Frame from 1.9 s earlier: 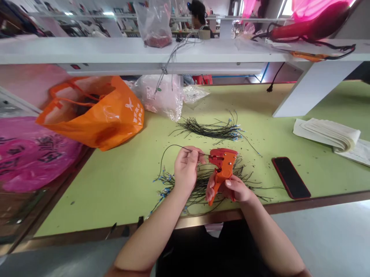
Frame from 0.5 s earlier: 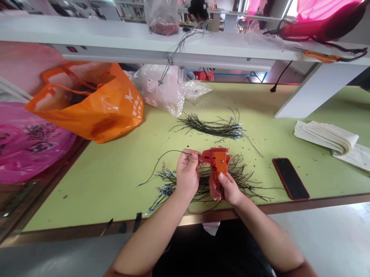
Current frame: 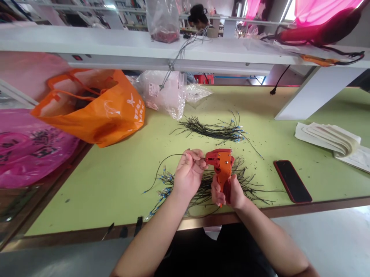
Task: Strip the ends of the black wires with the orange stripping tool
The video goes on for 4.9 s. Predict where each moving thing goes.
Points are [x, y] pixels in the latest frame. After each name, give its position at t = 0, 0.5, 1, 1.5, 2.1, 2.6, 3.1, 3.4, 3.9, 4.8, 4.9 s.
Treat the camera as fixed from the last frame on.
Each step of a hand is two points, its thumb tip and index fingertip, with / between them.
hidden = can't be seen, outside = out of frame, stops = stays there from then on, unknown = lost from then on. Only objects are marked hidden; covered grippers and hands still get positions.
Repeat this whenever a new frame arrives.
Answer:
orange wire stripping tool: [223, 167] [219, 167] [223, 170] [217, 170] [261, 158] [225, 164] [219, 166] stops
black wire with blue tip: [166, 158] [161, 157] [165, 157] [161, 157] [126, 157] [176, 180] [176, 184] [175, 175] [175, 173] [173, 171] [173, 170]
left hand: [191, 153]/[195, 161] [183, 154]/[186, 161] [186, 156]/[190, 165] [179, 153]/[181, 161] [144, 145]/[155, 152] [196, 171]/[202, 173] [199, 173]/[204, 174] [197, 168]/[204, 172] [198, 167]/[204, 172] [198, 163]/[204, 168] [199, 163]/[205, 169]
right hand: [236, 175]/[219, 190] [245, 186]/[215, 194] [230, 191]/[219, 197] [236, 192]/[211, 196] [270, 168]/[245, 169] [227, 183]/[213, 180] [221, 185]/[208, 184] [222, 184]/[209, 182] [222, 184]/[209, 180] [221, 181]/[209, 178] [222, 180]/[209, 178]

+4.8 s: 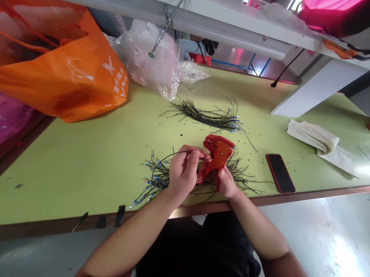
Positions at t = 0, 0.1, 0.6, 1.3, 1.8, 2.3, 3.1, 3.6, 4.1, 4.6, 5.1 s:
black wire with blue tip: [166, 157] [166, 156] [167, 157] [174, 167] [173, 163] [174, 162] [173, 159] stops
left hand: [197, 151]/[203, 157] [198, 150]/[203, 157] [199, 151]/[204, 157] [206, 161]/[212, 165] [204, 159]/[208, 165] [203, 160]/[210, 166] [203, 156]/[206, 164] [203, 155]/[206, 162] [201, 156]/[205, 162] [202, 156]/[207, 163] [204, 156]/[209, 164]
right hand: [220, 171]/[205, 167] [221, 170]/[204, 167] [227, 167]/[201, 166] [224, 170]/[206, 173] [224, 171]/[206, 170] [224, 172]/[208, 176] [229, 169]/[214, 178] [231, 171]/[206, 174] [234, 171]/[205, 168] [229, 171]/[203, 171] [225, 171]/[206, 177]

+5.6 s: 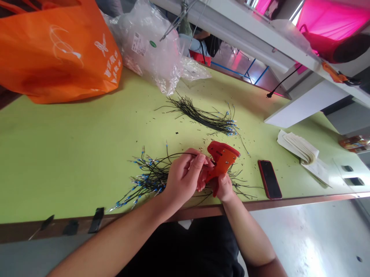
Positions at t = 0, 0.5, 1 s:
orange wire stripping tool: [221, 162] [222, 162] [234, 160]
right hand: [223, 176]/[205, 180] [222, 174]/[207, 181] [224, 171]/[213, 168]

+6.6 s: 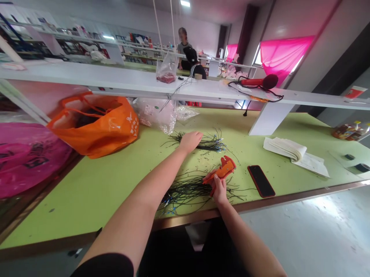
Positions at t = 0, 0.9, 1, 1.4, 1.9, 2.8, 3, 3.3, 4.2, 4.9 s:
orange wire stripping tool: [222, 171] [236, 164] [232, 161] [219, 152] [229, 151] [228, 144] [220, 148] [220, 147] [214, 150] [215, 151]
black wire with blue tip: hidden [203, 129] [199, 121] [178, 153] [171, 161] [183, 152] [182, 154] [188, 156] [168, 162] [161, 165]
left hand: [201, 137]/[202, 137] [194, 131]/[196, 131] [188, 130]/[190, 130] [180, 158]/[182, 157] [169, 176]/[179, 176] [176, 160]/[181, 143] [179, 152]/[190, 143] [172, 163]/[186, 158] [171, 177]/[171, 167] [169, 163]/[174, 160]
right hand: [215, 175]/[212, 175] [229, 163]/[228, 164] [227, 159]/[226, 160] [214, 152]/[215, 153] [223, 153]/[224, 153] [222, 144]/[222, 145] [212, 154]/[209, 154] [210, 151]/[210, 150] [208, 159]/[208, 155] [206, 159]/[207, 155]

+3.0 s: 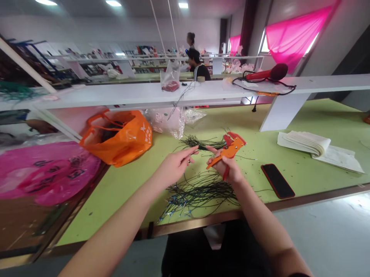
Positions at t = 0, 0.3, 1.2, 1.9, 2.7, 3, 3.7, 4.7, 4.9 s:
orange wire stripping tool: [229, 150] [229, 149] [224, 152] [224, 153] [212, 162] [216, 157] stops
black wire with blue tip: [192, 159] [199, 159] [180, 167] [174, 170] [184, 178] [186, 166] [181, 172] [174, 171] [176, 172]
left hand: [189, 158]/[199, 148] [184, 168]/[197, 161] [184, 181]/[184, 171] [181, 168]/[186, 164] [196, 193]/[190, 200] [192, 185]/[196, 186] [200, 161]/[200, 164] [196, 162]/[197, 166] [203, 166]/[201, 167]
right hand: [222, 157]/[218, 157] [220, 154]/[220, 152] [218, 162]/[218, 157] [217, 162]/[217, 158] [206, 172]/[201, 167] [209, 166]/[205, 159] [213, 170]/[206, 164] [211, 167]/[207, 164] [209, 168]/[206, 166]

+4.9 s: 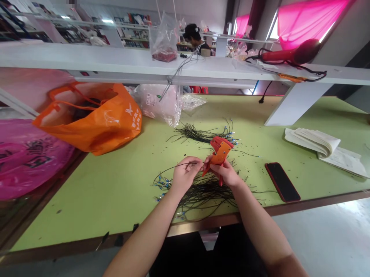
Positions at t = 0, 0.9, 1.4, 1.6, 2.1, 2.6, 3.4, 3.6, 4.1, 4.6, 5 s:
orange wire stripping tool: [219, 155] [211, 165] [211, 165] [211, 165] [208, 166] [205, 166] [223, 153] [211, 162] [208, 163] [207, 163] [210, 164]
black wire with blue tip: [168, 168] [151, 164] [151, 164] [151, 164] [149, 166] [149, 166] [154, 187] [163, 191] [164, 201] [163, 202] [163, 208]
left hand: [203, 163]/[201, 163] [186, 158]/[185, 161] [184, 158]/[185, 159] [185, 157]/[185, 159] [188, 157]/[190, 158] [186, 156]/[188, 160] [189, 163]/[190, 164] [193, 164]/[195, 164] [194, 165]/[198, 165] [197, 168]/[201, 166] [198, 170]/[204, 167]
right hand: [211, 166]/[207, 163] [214, 177]/[205, 183] [212, 175]/[206, 184] [211, 175]/[205, 185] [209, 176]/[207, 187] [209, 177]/[207, 186] [223, 161]/[213, 166] [210, 172]/[201, 178] [210, 171]/[199, 179] [211, 169]/[199, 183] [212, 174]/[200, 181]

